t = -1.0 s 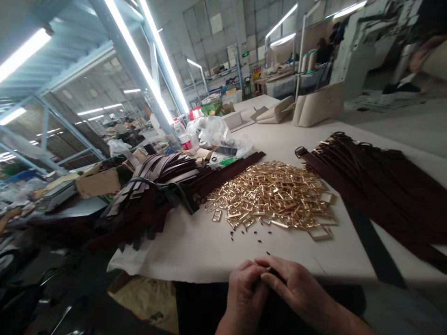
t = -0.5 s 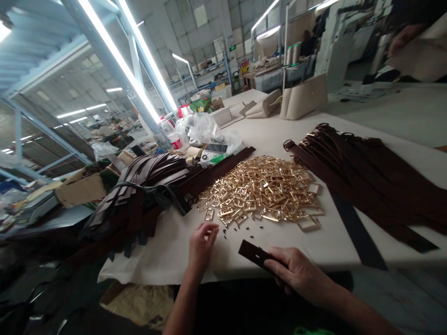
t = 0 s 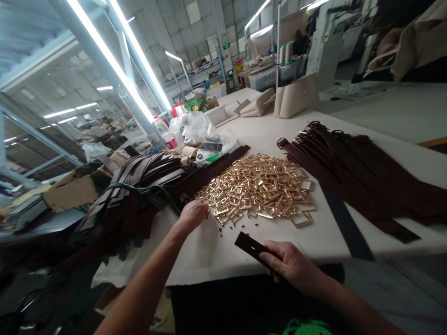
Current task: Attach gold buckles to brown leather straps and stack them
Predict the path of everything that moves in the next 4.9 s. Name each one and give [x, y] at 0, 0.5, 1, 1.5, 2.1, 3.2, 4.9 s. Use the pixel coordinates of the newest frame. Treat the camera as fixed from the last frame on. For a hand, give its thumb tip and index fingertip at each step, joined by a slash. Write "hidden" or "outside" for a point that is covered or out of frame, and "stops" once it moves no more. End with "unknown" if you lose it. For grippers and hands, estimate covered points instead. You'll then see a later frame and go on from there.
brown leather strap: [257, 250] [256, 250] [247, 252] [241, 248] [239, 250] [236, 252] [245, 198]
gold buckle: [207, 212] [212, 226] [229, 241] [246, 254] [246, 256] [245, 259] [234, 266]
left hand: [204, 215]/[205, 217] [208, 216]/[207, 221] [221, 236]/[220, 239] [236, 251]/[235, 255] [236, 250]/[225, 241] [236, 250]/[232, 244] [232, 266]/[233, 269]
right hand: [258, 253]/[264, 264] [259, 257]/[263, 264] [249, 256]/[256, 265] [247, 258]/[250, 266] [243, 259]/[249, 271] [243, 264]/[251, 274] [223, 245]/[227, 246]

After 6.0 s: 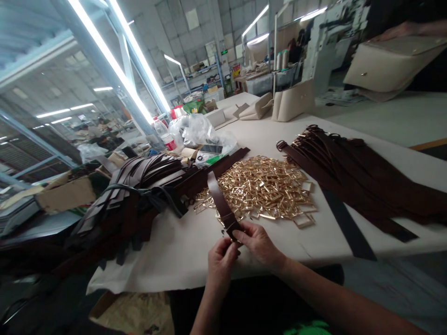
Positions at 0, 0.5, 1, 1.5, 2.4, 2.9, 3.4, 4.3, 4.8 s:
brown leather strap: [222, 205] [231, 201] [227, 199] [227, 199] [228, 200] [229, 199] [229, 198] [211, 210] [211, 213]
gold buckle: [234, 239] [239, 232] [239, 237] [233, 235] [237, 239] [239, 238] [243, 241] [239, 244] [243, 252]
small brown leather loop: [192, 201] [190, 203] [191, 202] [216, 222] [237, 225] [239, 224] [239, 226] [237, 227] [237, 232]
left hand: [233, 240]/[235, 240] [190, 206]/[192, 204] [192, 201]/[192, 205] [212, 227]/[212, 223] [229, 226]/[224, 223] [231, 226]/[233, 227] [235, 232]/[236, 234] [230, 227]/[234, 221] [230, 238]/[228, 231]

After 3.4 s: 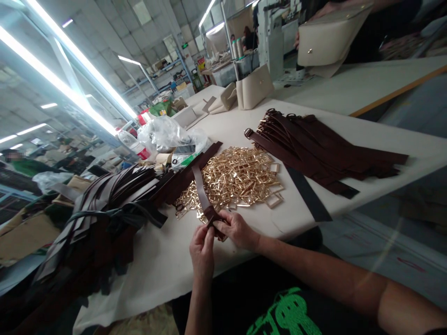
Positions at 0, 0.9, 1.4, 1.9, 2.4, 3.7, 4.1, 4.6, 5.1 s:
brown leather strap: [203, 197] [187, 213] [187, 216] [186, 226] [188, 220] [190, 221] [190, 219] [194, 214] [193, 213]
gold buckle: [221, 235] [220, 238] [222, 246] [223, 244] [222, 240] [220, 241] [222, 241] [225, 236] [228, 236]
left hand: [213, 229]/[216, 230] [208, 225]/[212, 218] [210, 236]/[209, 229] [209, 235]/[204, 240] [208, 233]/[205, 235] [201, 223]/[208, 218] [202, 226]/[214, 217] [205, 229]/[199, 227] [211, 229]/[203, 225]
right hand: [213, 223]/[216, 227] [214, 230]/[207, 228] [210, 236]/[214, 237] [211, 236]/[218, 234] [211, 230]/[218, 229] [211, 235]/[215, 233] [213, 231]/[210, 226] [214, 223]/[217, 226] [215, 223]/[219, 227]

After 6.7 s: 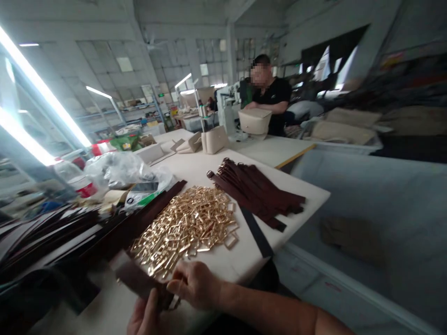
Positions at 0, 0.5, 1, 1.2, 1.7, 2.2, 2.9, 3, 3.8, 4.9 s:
brown leather strap: [136, 276] [213, 228] [218, 196] [218, 196] [218, 196] [218, 196] [218, 196] [218, 196] hidden hidden
small brown leather loop: [161, 294] [203, 267] hidden hidden hidden hidden hidden hidden hidden hidden
brown leather strap: hidden hidden hidden hidden [148, 210] [146, 216] [148, 238] [150, 246] [210, 261] [216, 240]
brown leather strap: hidden hidden hidden hidden hidden hidden hidden hidden [211, 260] [243, 292]
right hand: [168, 289]/[176, 284] [203, 205]/[203, 220] [225, 175]/[222, 186] [227, 212]/[224, 213] [230, 241]/[224, 237] [227, 243]/[223, 242] [223, 247]/[216, 246] [194, 267]/[188, 261] [222, 217]/[217, 218] [199, 241]/[199, 246]

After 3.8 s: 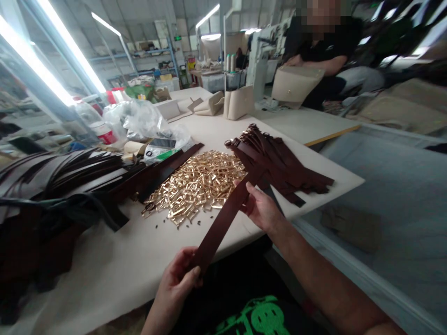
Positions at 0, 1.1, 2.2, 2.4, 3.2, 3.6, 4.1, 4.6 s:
brown leather strap: [225, 219] [234, 203] [220, 220] [257, 209] [252, 225] [228, 242] [223, 254] [205, 259]
brown leather strap: [225, 219] [254, 248] [209, 243] [198, 241] [110, 211] [141, 206] stops
left hand: [202, 268]/[202, 256] [198, 231]/[190, 216] [194, 241]/[198, 230] [167, 242]/[170, 233] [103, 164]/[96, 164] [201, 218]/[197, 204] [203, 248]/[198, 234] [195, 259]/[189, 243]
right hand: [242, 184]/[237, 184] [220, 200]/[218, 205] [217, 212]/[215, 218] [258, 182]/[257, 185] [252, 221]/[246, 224] [238, 241]/[233, 246] [228, 268]/[224, 245] [203, 274]/[207, 253]

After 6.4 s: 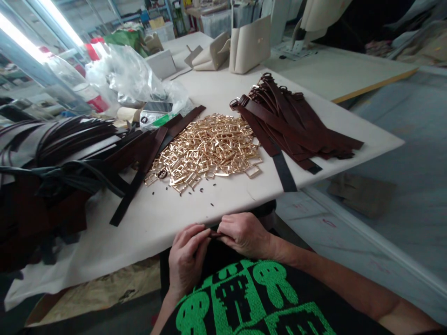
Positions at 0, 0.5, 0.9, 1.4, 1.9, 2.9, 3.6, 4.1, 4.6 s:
brown leather strap: [217, 235] [220, 219] [217, 222] [220, 217] [233, 196] [208, 198] [217, 213] [224, 196] [223, 197]
small brown leather loop: [162, 173] [162, 173] [162, 173] [162, 173] [160, 171] [198, 194] [212, 213] hidden hidden
left hand: [207, 240]/[208, 231] [194, 241]/[197, 245] [205, 225]/[210, 230] [213, 220]/[220, 220] [164, 175]/[165, 175] [194, 193]/[193, 189] [216, 215]/[219, 219] [162, 184]/[164, 185] [154, 182]/[152, 184]
right hand: [220, 235]/[223, 238] [226, 224]/[229, 226] [219, 230]/[218, 217] [224, 219]/[220, 220] [233, 197]/[233, 200] [214, 199]/[216, 204] [215, 218]/[215, 217] [228, 199]/[230, 207] [227, 200]/[231, 207]

